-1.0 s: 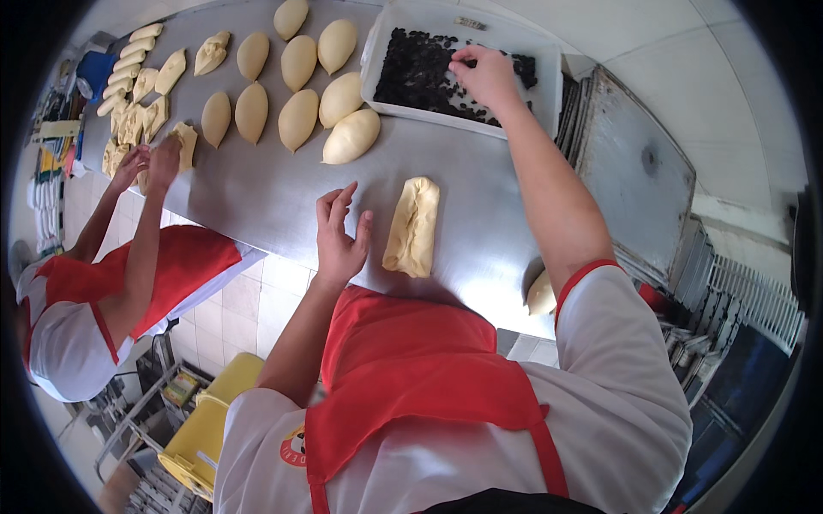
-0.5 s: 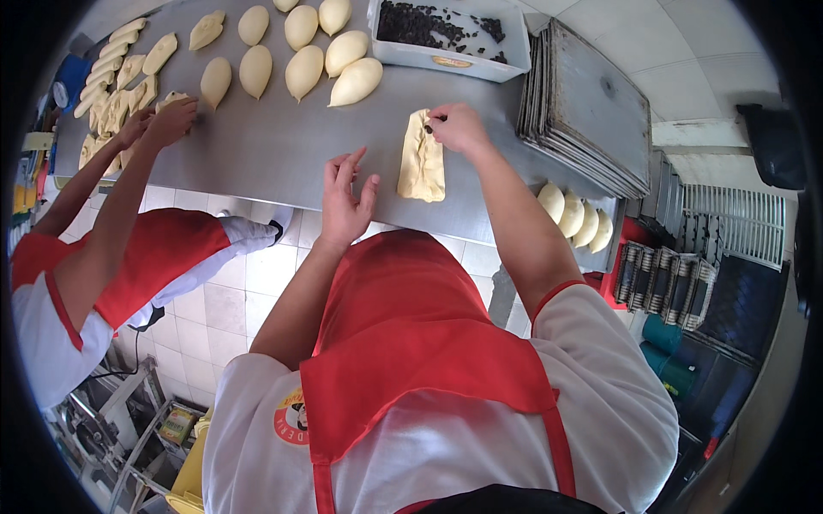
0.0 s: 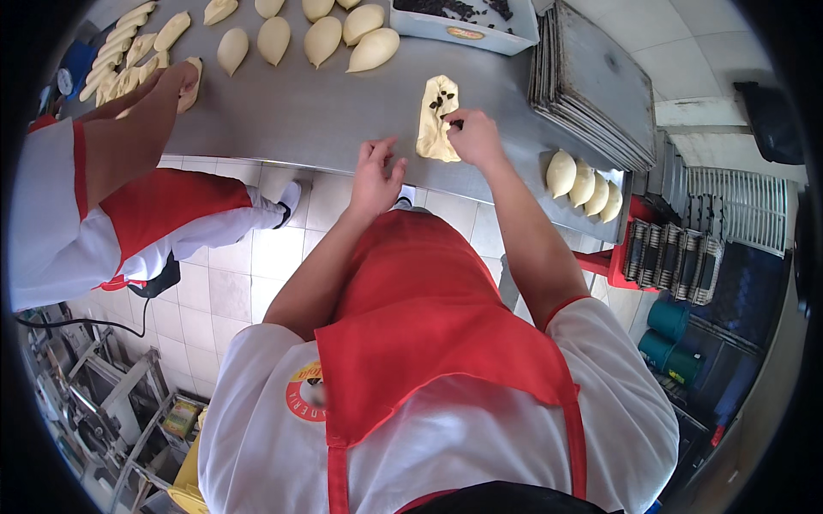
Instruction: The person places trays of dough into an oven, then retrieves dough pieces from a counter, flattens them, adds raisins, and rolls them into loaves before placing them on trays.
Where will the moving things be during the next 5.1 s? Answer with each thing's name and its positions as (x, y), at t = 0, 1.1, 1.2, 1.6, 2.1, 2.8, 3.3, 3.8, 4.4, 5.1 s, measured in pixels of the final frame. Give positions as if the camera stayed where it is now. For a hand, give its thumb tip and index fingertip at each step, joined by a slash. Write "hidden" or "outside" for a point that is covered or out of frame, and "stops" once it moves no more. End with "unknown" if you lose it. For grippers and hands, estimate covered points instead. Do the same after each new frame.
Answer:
dough piece: (437, 121) (437, 121) (437, 121) (447, 131) (445, 127) (447, 130) (447, 126) (453, 132) (446, 132) (447, 149)
left hand: (403, 160)/(395, 137) (468, 124)/(450, 84) (458, 103)/(437, 71) (429, 108)/(427, 96) (428, 130)/(431, 90) (432, 147)/(433, 99) (434, 140)/(426, 91) (452, 106)/(438, 81) (430, 151)/(422, 120) (426, 161)/(421, 127)
right hand: (451, 127)/(448, 121) (488, 5)/(482, 2) (483, 2)/outside (441, 118)/(440, 105) (439, 134)/(449, 100) (438, 151)/(447, 111) (438, 141)/(453, 107) (463, 102)/(470, 92) (438, 158)/(453, 122) (438, 166)/(462, 138)

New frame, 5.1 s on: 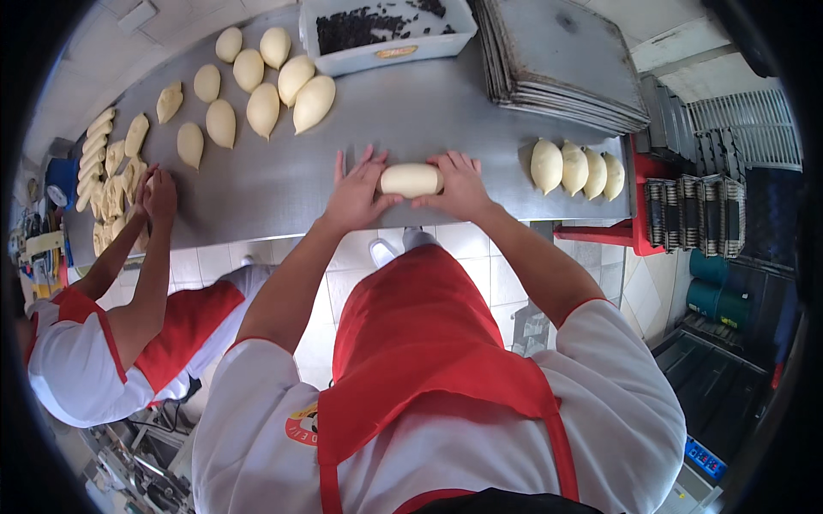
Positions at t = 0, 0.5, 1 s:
left hand: (400, 195)/(386, 161) (403, 182)/(387, 150) (421, 196)/(404, 173)
right hand: (414, 196)/(430, 158) (411, 185)/(431, 149) (452, 168)/(431, 159)

